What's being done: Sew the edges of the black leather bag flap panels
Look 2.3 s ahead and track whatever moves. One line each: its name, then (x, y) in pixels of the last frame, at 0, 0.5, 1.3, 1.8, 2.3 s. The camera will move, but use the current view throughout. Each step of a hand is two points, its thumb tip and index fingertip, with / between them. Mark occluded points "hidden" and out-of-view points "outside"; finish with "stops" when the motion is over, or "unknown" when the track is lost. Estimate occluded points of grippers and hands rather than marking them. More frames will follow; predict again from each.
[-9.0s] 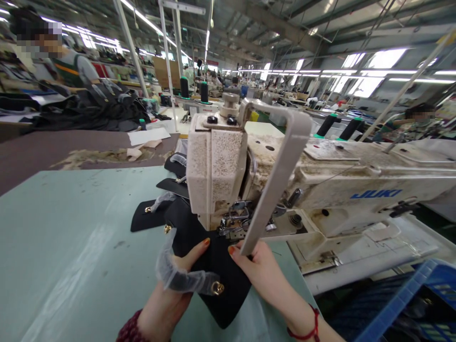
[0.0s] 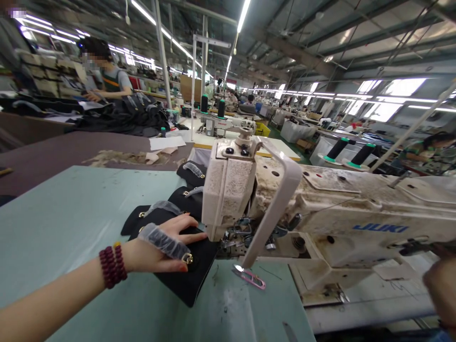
black leather bag flap panel with plastic-wrapped handle: (171, 251) (167, 254) (143, 280) (148, 273) (158, 259)
left hand: (187, 265)/(207, 236) (187, 266)/(205, 241) (195, 282)/(203, 249) (198, 269)/(202, 243) (202, 265)/(209, 237)

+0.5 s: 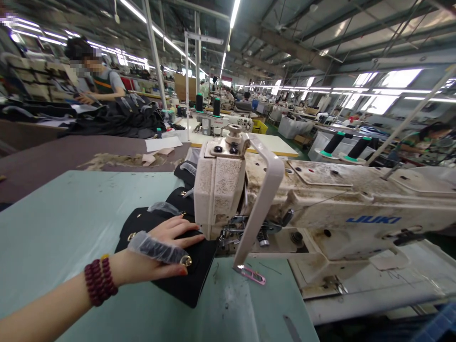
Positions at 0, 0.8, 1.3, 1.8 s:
black leather bag flap panel with plastic-wrapped handle: (165, 255) (142, 281) (147, 275) (157, 260)
left hand: (186, 266)/(203, 240) (194, 281)/(201, 248) (197, 268)/(201, 243) (201, 263)/(207, 236)

